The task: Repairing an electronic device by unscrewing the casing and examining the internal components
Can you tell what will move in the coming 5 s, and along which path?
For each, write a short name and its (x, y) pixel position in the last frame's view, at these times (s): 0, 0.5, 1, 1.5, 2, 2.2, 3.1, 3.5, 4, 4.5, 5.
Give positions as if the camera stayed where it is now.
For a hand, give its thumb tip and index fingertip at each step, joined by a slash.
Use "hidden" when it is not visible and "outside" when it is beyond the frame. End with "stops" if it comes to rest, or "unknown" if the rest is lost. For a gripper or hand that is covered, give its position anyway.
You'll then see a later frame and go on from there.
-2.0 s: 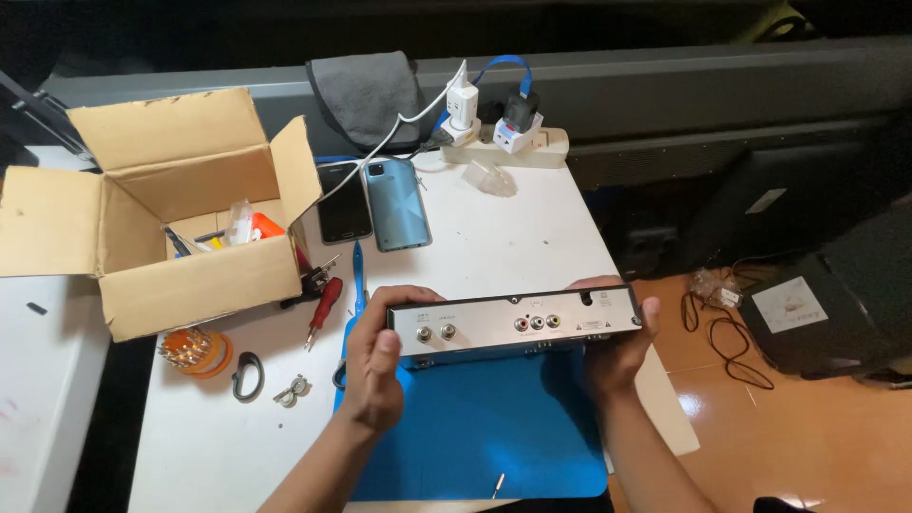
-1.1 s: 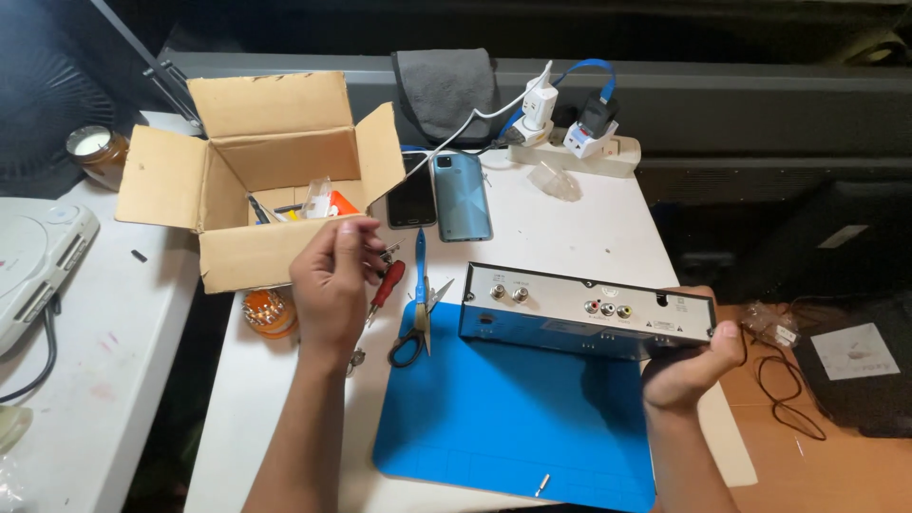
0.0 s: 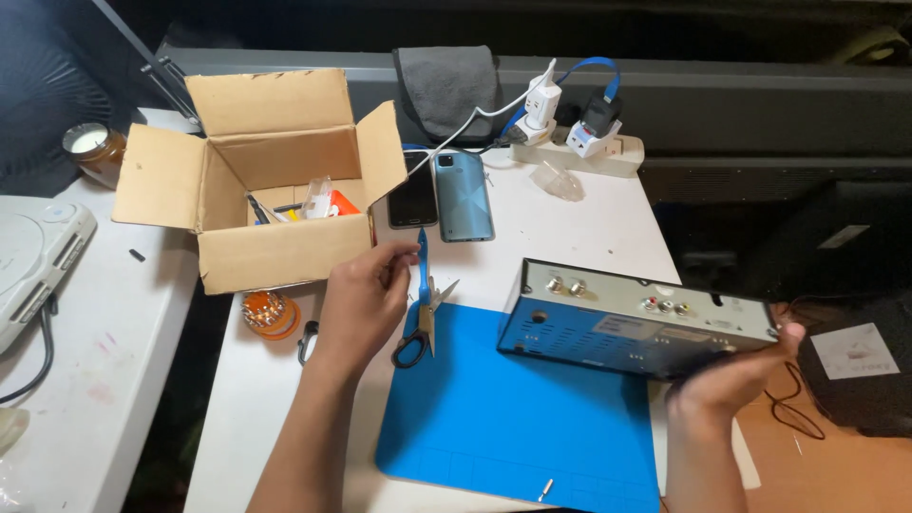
silver and black set-top box: (636, 322) (645, 326) (643, 325) (639, 324) (637, 323) (634, 326) (605, 331) (614, 333) (608, 332) (617, 332) (616, 331)
left hand: (410, 261)/(420, 246) (402, 273)/(411, 270) (391, 279)/(398, 288) (399, 280)/(393, 256) (416, 280)/(411, 270) (409, 266)/(417, 256) (459, 263)/(459, 244) (641, 294)/(639, 294) (641, 299)/(644, 306) (645, 303)/(647, 308) (645, 301)/(654, 293)
right hand: (797, 337)/(745, 294) (790, 342)/(766, 292) (784, 366)/(773, 315) (768, 362)/(757, 308) (696, 355)/(686, 312) (680, 347)/(669, 308) (743, 348)/(710, 294) (750, 349)/(707, 305) (752, 350)/(707, 304) (758, 337)/(706, 299) (757, 333)/(705, 297)

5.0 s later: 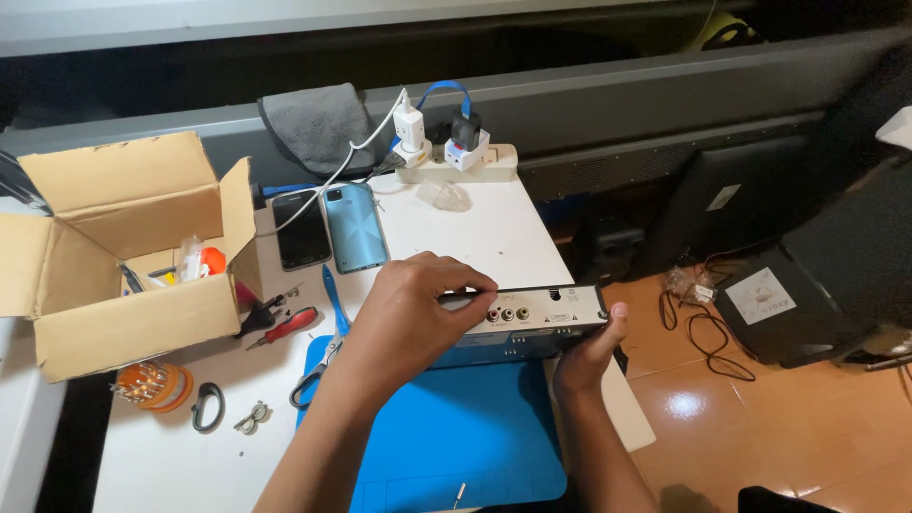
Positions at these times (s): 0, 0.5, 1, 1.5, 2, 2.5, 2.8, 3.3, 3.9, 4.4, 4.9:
silver and black set-top box: (504, 326) (504, 324) (503, 324) (503, 323) (503, 324) (504, 325) (503, 324) (503, 323) (496, 412) (483, 335) (483, 345)
tiny dark screw: hidden hidden hidden (487, 289) (492, 272) (497, 254) (500, 244) stops
left hand: (487, 297)/(496, 289) (487, 288)/(496, 278) (491, 288)/(489, 283) (483, 293)/(491, 281) (483, 290)/(493, 282) (485, 290)/(490, 284) (475, 275)/(483, 264) (476, 276)/(481, 270) (494, 460)/(507, 418) (468, 353)/(445, 290) (460, 378)/(420, 322)
right hand: (612, 304)/(578, 279) (612, 298)/(589, 277) (613, 300)/(599, 282) (610, 294)/(593, 275) (613, 295)/(598, 277) (613, 295)/(599, 277) (614, 294)/(601, 277) (613, 289)/(601, 275) (614, 389)/(563, 395) (486, 269)/(473, 253) (480, 270)/(471, 265)

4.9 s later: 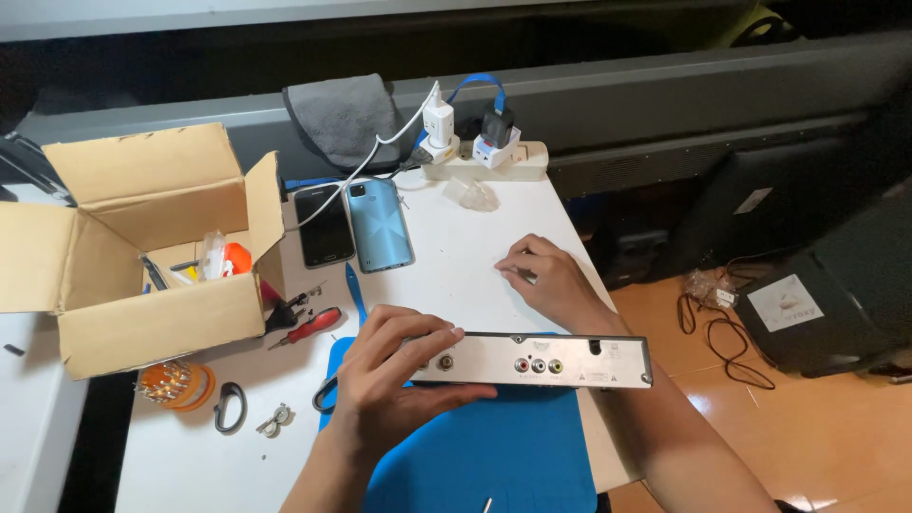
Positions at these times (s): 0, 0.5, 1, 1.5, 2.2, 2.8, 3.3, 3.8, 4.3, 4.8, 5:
silver and black set-top box: (522, 361) (520, 380) (519, 378) (518, 377) (517, 375) (517, 373) (518, 372) (516, 367) (508, 368) stops
tiny dark screw: (545, 255) (545, 255) (545, 255) (545, 255) (545, 255) hidden hidden hidden (508, 344) stops
left hand: (494, 393)/(456, 334) (463, 376)/(442, 346) (455, 371)/(441, 348) (456, 366)/(443, 344) (455, 364)/(442, 343) (456, 363)/(443, 342) (456, 363)/(442, 341) (455, 358)/(442, 336) stops
right hand: (506, 273)/(496, 267) (538, 246)/(530, 230) (579, 235)/(573, 227) (553, 241)/(551, 236) (557, 243)/(556, 236) (552, 244)/(538, 233) (516, 265)/(522, 257) (588, 278)/(606, 258) (519, 347)/(517, 341) (509, 362)/(517, 352) (495, 359)/(509, 349)

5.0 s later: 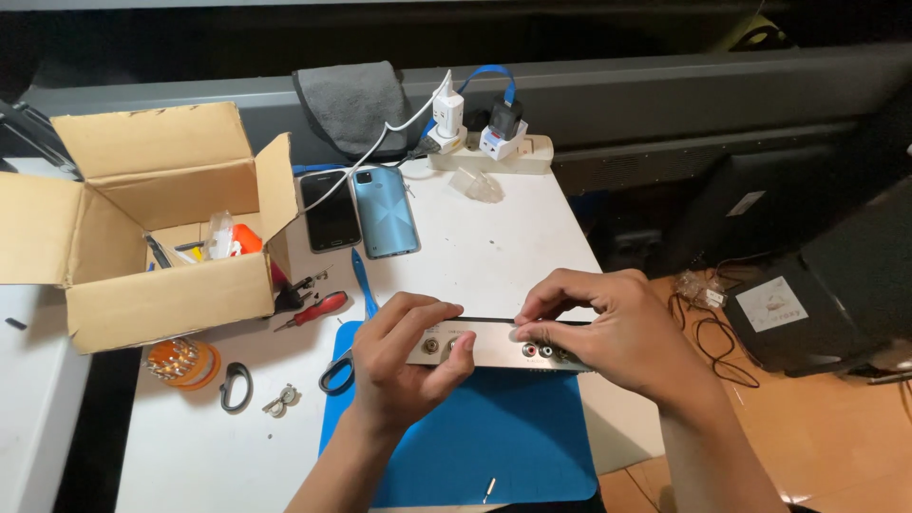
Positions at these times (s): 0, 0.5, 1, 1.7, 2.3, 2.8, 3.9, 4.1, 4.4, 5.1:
left hand: (472, 334)/(457, 313) (473, 331)/(456, 306) (472, 331)/(454, 304) (473, 330)/(455, 303) (473, 327)/(456, 299) (468, 323)/(444, 283) (473, 366)/(459, 304) (478, 380)/(471, 311) (479, 384)/(473, 316) (460, 366)/(449, 294)
right hand: (511, 340)/(525, 330) (530, 324)/(512, 316) (531, 324)/(523, 321) (515, 327)/(525, 323) (523, 312)/(523, 319) (523, 311)/(520, 313) (527, 320)/(529, 314) (554, 334)/(530, 325) (551, 344)/(539, 333) (527, 312)/(521, 306)

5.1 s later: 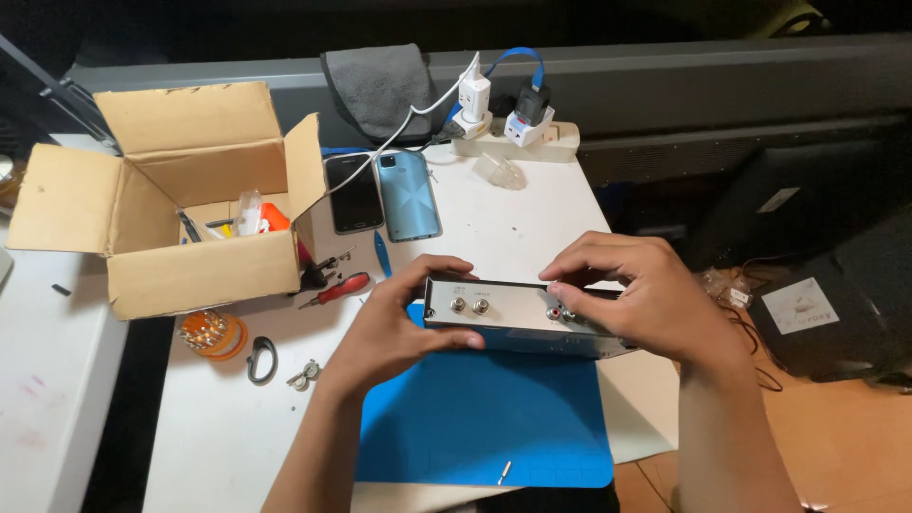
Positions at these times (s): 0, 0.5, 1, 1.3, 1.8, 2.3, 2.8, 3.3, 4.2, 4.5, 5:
red-handled screwdriver: (339, 289) (339, 289) (339, 289) (339, 289) (339, 289) (347, 291) (302, 287) (309, 301) (321, 322) stops
left hand: (481, 344)/(472, 273) (314, 323)/(324, 302) (258, 352)/(263, 338) (364, 368)/(354, 344) (343, 336)/(343, 316) (348, 309)/(337, 288) (308, 297)/(298, 275) (324, 328)/(327, 290) (338, 326)/(329, 298) stops

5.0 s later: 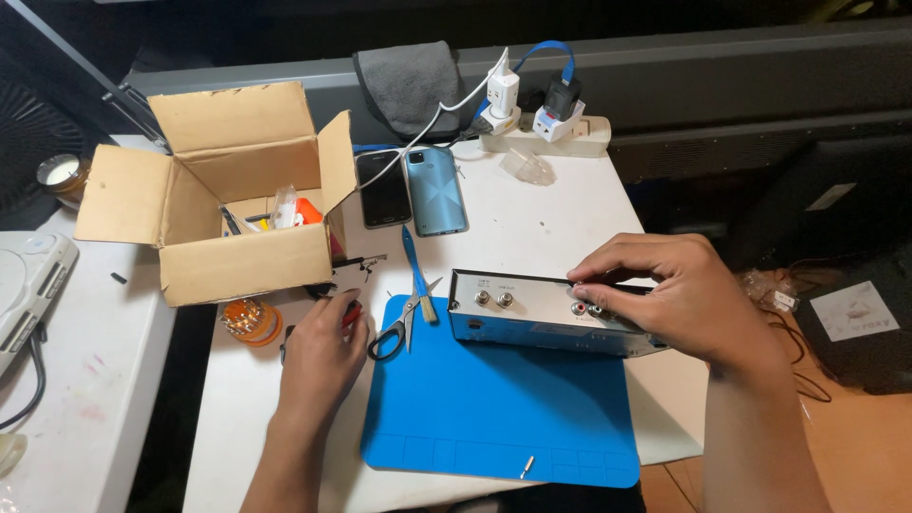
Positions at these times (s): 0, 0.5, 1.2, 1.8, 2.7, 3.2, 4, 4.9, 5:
red-handled screwdriver: (349, 315) (370, 300) (429, 257) (558, 219) (599, 225) (597, 213) stops
left hand: (366, 318)/(358, 290) (365, 317)/(364, 295) (432, 268)/(422, 224) (573, 234)/(565, 201) (597, 241)/(624, 204) (593, 240)/(611, 192) (603, 235)/(622, 187) stops
right hand: (575, 295)/(573, 286) (578, 294)/(569, 281) (574, 295)/(562, 269) (573, 278)/(561, 257) (574, 262)/(575, 262) (580, 270)/(583, 259) (580, 273)/(577, 260) (584, 272)/(594, 268) (580, 270)/(591, 266)

